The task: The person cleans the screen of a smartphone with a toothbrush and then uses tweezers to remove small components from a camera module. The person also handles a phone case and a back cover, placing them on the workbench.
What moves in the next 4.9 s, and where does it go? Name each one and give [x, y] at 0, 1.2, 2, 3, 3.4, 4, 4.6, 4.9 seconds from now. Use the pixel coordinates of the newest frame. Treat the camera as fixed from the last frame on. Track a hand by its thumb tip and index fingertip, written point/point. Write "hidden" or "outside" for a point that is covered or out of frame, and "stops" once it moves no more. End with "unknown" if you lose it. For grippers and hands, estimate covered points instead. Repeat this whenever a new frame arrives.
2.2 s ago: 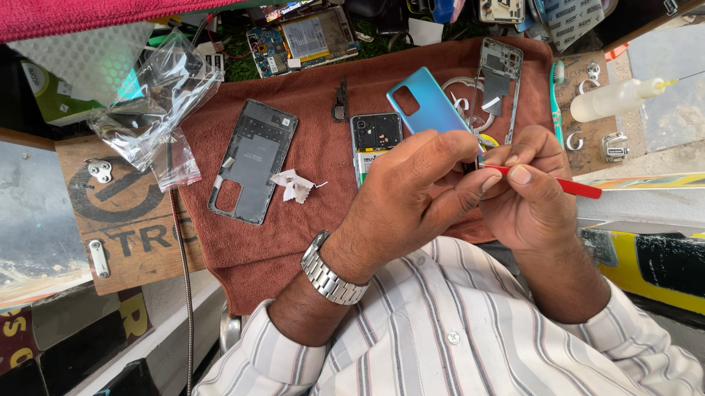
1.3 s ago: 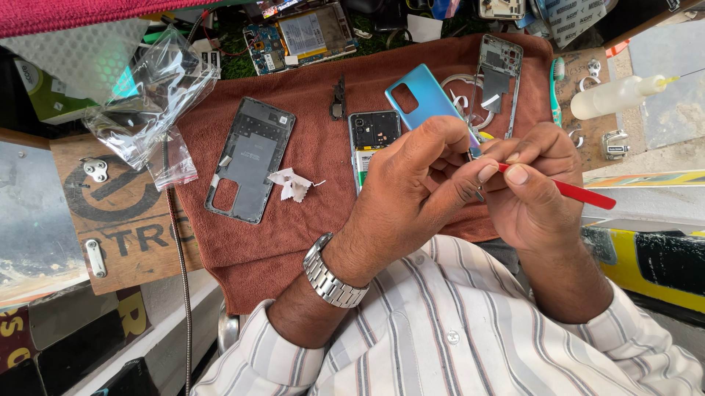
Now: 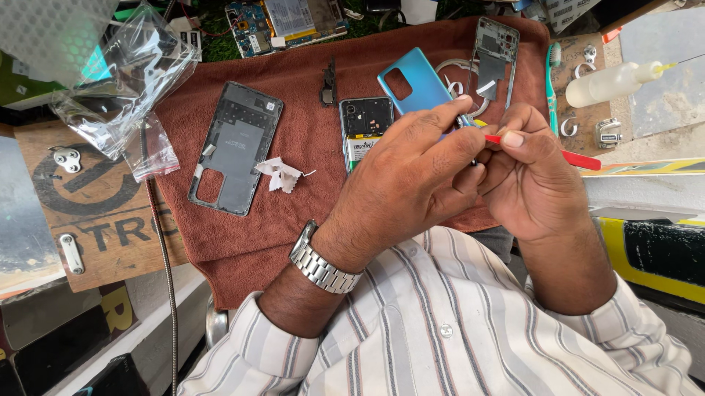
red tweezers: [542, 151] [591, 163] [572, 170] [587, 169] [588, 154] [537, 147] [522, 156] [521, 156]
camera module frame: [470, 134] [475, 151] [486, 160] [491, 154] [497, 135] [508, 151] [495, 160] [493, 160]
black camera lens glass: hidden hidden hidden hidden hidden [378, 118] [353, 134] [331, 133]
blue protective film: hidden hidden hidden [494, 155] [497, 136] [507, 152] [495, 161] [493, 161]
left hand: [481, 169]/[479, 141] [481, 183]/[467, 126] [482, 186]/[471, 132] [481, 190]/[485, 124] [471, 167]/[473, 109] [353, 125]/[358, 115] [332, 132]/[338, 123] [308, 133]/[311, 128]
right hand: [518, 136]/[514, 143] [546, 137]/[549, 144] [520, 173]/[538, 143] [527, 165]/[539, 137] [539, 143]/[531, 130] [548, 159]/[509, 139] [532, 169]/[496, 149] [529, 169]/[495, 148]

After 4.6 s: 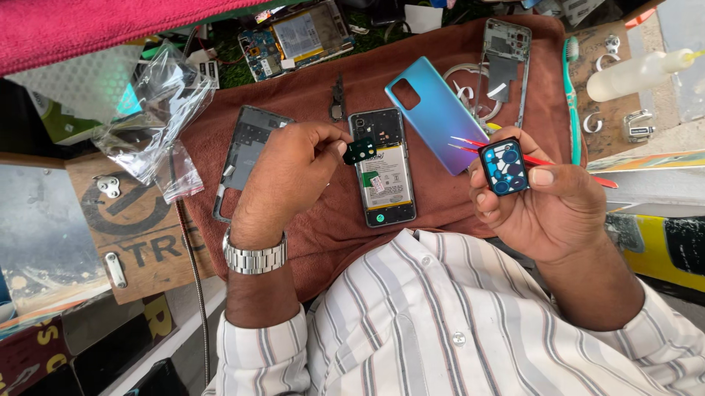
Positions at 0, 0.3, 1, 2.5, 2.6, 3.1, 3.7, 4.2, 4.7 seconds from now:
red tweezers: [533, 162] [533, 162] [554, 207] [606, 192] [602, 216] [552, 256] [558, 260] [557, 265] [555, 259]
camera module frame: [504, 167] [503, 167] [483, 175] [453, 173] [455, 176] [450, 188] [449, 201] stops
black camera lens glass: [359, 151] [340, 149] [327, 154] stops
blue protective film: [504, 168] [503, 168] [485, 177] [452, 174] [455, 177] [450, 189] [449, 202] stops
left hand: [341, 148]/[347, 139] [321, 149]/[324, 144] [483, 207]/[490, 145] [439, 153]/[477, 140] [437, 159]/[479, 145] [427, 172]/[473, 163] [424, 174]/[474, 189] [423, 169]/[469, 187] [429, 180]/[470, 189]
right hand: [543, 175]/[506, 156] [542, 175]/[505, 154] [481, 204]/[529, 168] [592, 173]/[624, 139] [571, 187]/[605, 157] [503, 222]/[532, 207] [499, 227]/[522, 215] stops

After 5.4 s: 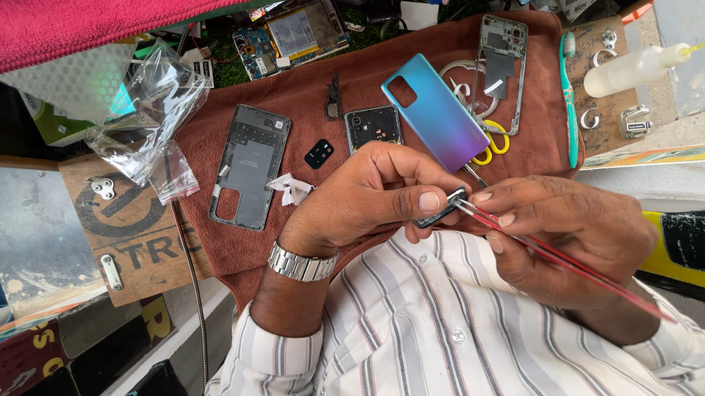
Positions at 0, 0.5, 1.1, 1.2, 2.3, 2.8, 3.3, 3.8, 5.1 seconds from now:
red tweezers: [560, 259] [561, 248] [557, 214] [556, 212] [545, 216] [548, 207] [527, 188] [505, 182] [545, 222]
camera module frame: [442, 209] [447, 202] [443, 224] [445, 220] [452, 196] [451, 201] [446, 215] [413, 139] [445, 168]
blue protective film: hidden hidden [443, 229] [445, 225] [449, 202] [451, 206] [452, 229] [433, 217] hidden
left hand: [438, 196]/[457, 199] [444, 190]/[462, 193] [441, 207]/[451, 224] [440, 199]/[453, 215] [435, 172]/[461, 192] [440, 175]/[456, 201] [442, 189]/[450, 205] [397, 131]/[428, 110] [426, 165]/[445, 138]
right hand: [494, 234]/[511, 218] [492, 220]/[511, 205] [508, 228]/[508, 214] [508, 223]/[511, 209] [497, 212]/[513, 200] [504, 217]/[517, 205] [508, 223]/[513, 207] [486, 202]/[493, 190] [493, 189]/[519, 191]

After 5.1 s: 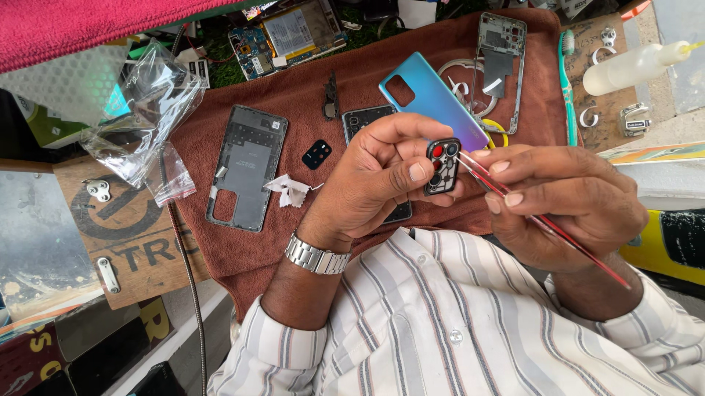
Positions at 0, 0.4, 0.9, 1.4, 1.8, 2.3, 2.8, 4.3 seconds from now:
red tweezers: [542, 220] [532, 220] [523, 221] [497, 224] [489, 225] [513, 223] [522, 220] [504, 220]
left hand: [423, 163]/[442, 136] [424, 166]/[442, 141] [428, 171]/[436, 147] [424, 164]/[431, 139] [423, 163]/[426, 140] [429, 168]/[442, 147] [431, 173]/[442, 151] [427, 167]/[442, 144]
right hand: [490, 187]/[516, 188] [483, 183]/[505, 190] [478, 183]/[494, 194] [460, 186]/[474, 193] [458, 181]/[473, 197] [470, 188]/[499, 192] [474, 180]/[500, 186] [468, 190]/[488, 193]

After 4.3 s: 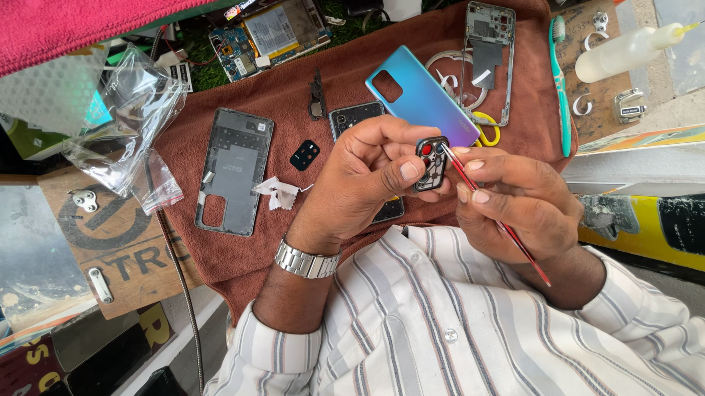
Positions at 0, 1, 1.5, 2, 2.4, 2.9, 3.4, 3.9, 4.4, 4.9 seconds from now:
red tweezers: [496, 217] [503, 227] [507, 229] [514, 219] [523, 206] [539, 170] [531, 178] [492, 228] [520, 208] [527, 198]
camera module frame: [431, 164] [425, 184] [422, 187] [419, 190] [440, 193] [434, 147] [437, 158] [428, 163] [423, 163] [411, 162]
left hand: [415, 165]/[430, 140] [403, 172]/[431, 157] [399, 175]/[429, 161] [394, 176]/[427, 162] [424, 175]/[450, 158] [420, 143]/[424, 128] [424, 158]/[420, 144] [419, 177]/[403, 150] [406, 175]/[401, 145] [382, 161]/[395, 137]
right hand: [458, 186]/[478, 190] [461, 203]/[484, 204] [462, 210]/[486, 209] [471, 209]/[486, 201] [488, 208]/[506, 193] [498, 145]/[505, 133] [458, 151]/[473, 148] [455, 201]/[492, 198] [490, 174]/[524, 182] [488, 165]/[475, 116]

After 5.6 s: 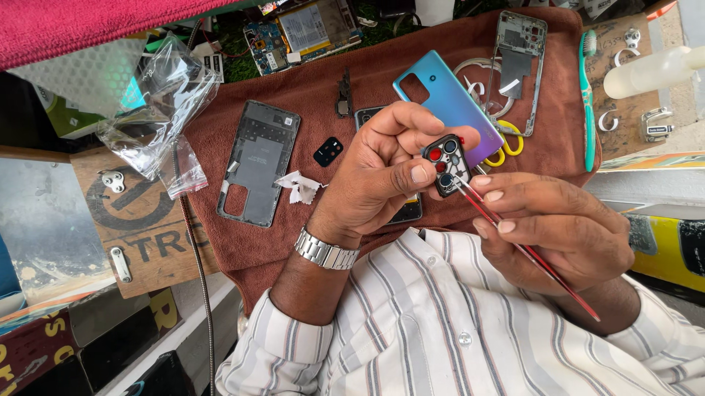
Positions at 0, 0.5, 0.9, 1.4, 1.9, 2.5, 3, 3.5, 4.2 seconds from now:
red tweezers: [527, 251] [518, 245] [510, 247] [506, 243] [507, 243] [484, 185] [390, 142] [369, 152] [329, 172]
camera module frame: [447, 165] [448, 162] [448, 161] [450, 158] [453, 157] [11, 169] [77, 177] [209, 185] [224, 168]
left hand: [425, 162]/[430, 134] [427, 162]/[432, 133] [426, 158]/[431, 132] [428, 158]/[433, 132] [435, 155]/[439, 130] outside [36, 214]/[25, 131] [192, 208]/[174, 126] [202, 191]/[192, 109]
right hand: [479, 222]/[512, 217] [465, 217]/[493, 219] [464, 215]/[492, 218] [460, 206]/[487, 217] [464, 213]/[488, 218] [497, 162]/[476, 137] [427, 152]/[434, 112] [338, 182]/[336, 147] [318, 180]/[323, 151]

